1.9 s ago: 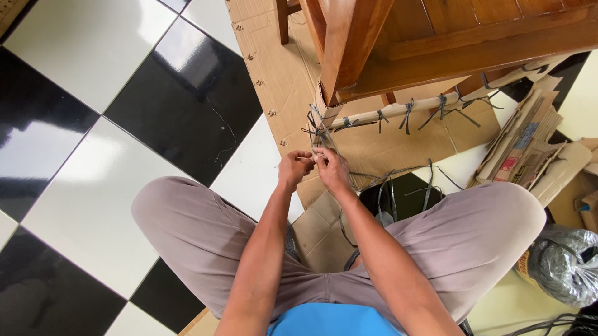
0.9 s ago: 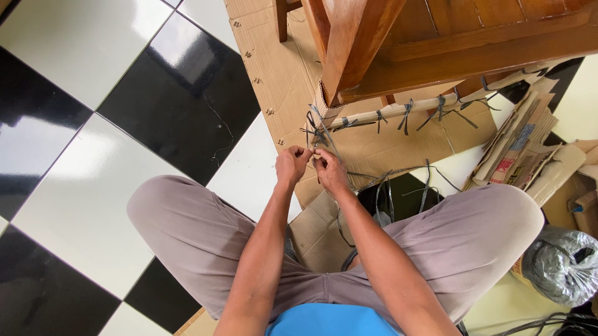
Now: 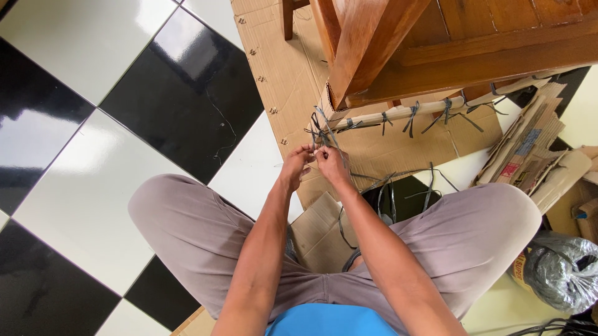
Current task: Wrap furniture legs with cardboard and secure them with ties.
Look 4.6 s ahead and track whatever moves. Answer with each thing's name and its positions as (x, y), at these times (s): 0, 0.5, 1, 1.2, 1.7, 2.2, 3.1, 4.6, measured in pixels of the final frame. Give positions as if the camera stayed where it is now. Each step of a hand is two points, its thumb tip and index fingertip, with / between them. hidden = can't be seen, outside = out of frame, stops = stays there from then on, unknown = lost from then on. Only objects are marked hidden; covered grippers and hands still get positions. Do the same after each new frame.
left hand: (311, 156)/(317, 146) (304, 149)/(303, 147) (295, 142)/(294, 143) (293, 137)/(291, 138) (310, 159)/(311, 155) (316, 164)/(317, 159) (292, 139)/(299, 143) (303, 146)/(304, 149)
right hand: (320, 151)/(319, 156) (322, 152)/(324, 153) (332, 150)/(335, 153) (332, 150)/(335, 152) (324, 163)/(324, 165) (316, 154)/(323, 154) (314, 154)/(312, 151) (316, 151)/(318, 150)

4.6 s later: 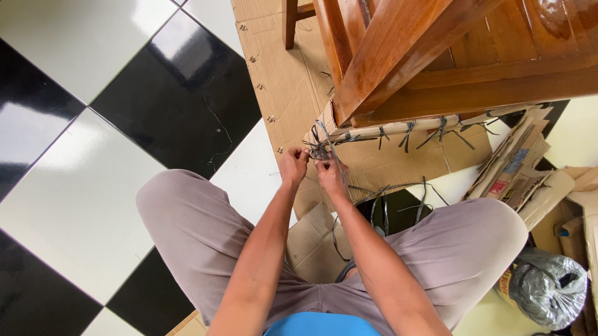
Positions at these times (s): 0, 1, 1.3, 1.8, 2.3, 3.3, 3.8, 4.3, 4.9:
left hand: (306, 152)/(307, 156) (301, 144)/(307, 147) (311, 154)/(312, 157) (311, 152)/(313, 153) (302, 162)/(301, 156) (335, 83)/(348, 75) (306, 128)/(316, 140) (342, 219)/(335, 201) (362, 205)/(354, 206)
right hand: (320, 159)/(320, 158) (315, 171)/(315, 173) (314, 173)/(313, 175) (313, 179)/(313, 178) (321, 185)/(319, 184) (456, 115)/(450, 106) (389, 184)/(395, 182) (383, 203)/(388, 197) (376, 202)/(377, 202)

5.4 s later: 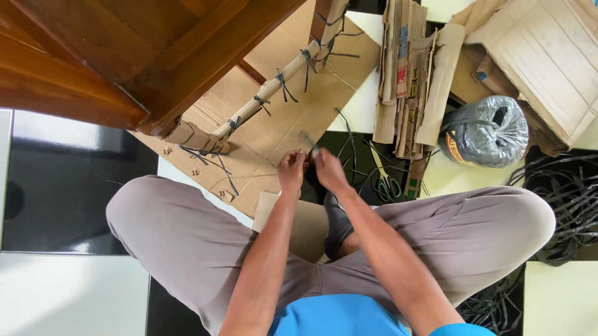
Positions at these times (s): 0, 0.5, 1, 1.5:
loose grey-black raffia strips: (311, 149) (354, 124) hidden hidden
left hand: (303, 152)/(304, 153) (312, 161)/(313, 161) (196, 141)/(197, 135) outside
right hand: (314, 155)/(314, 158) (355, 129)/(362, 133) (259, 94)/(262, 72) (191, 54)/(255, 17)

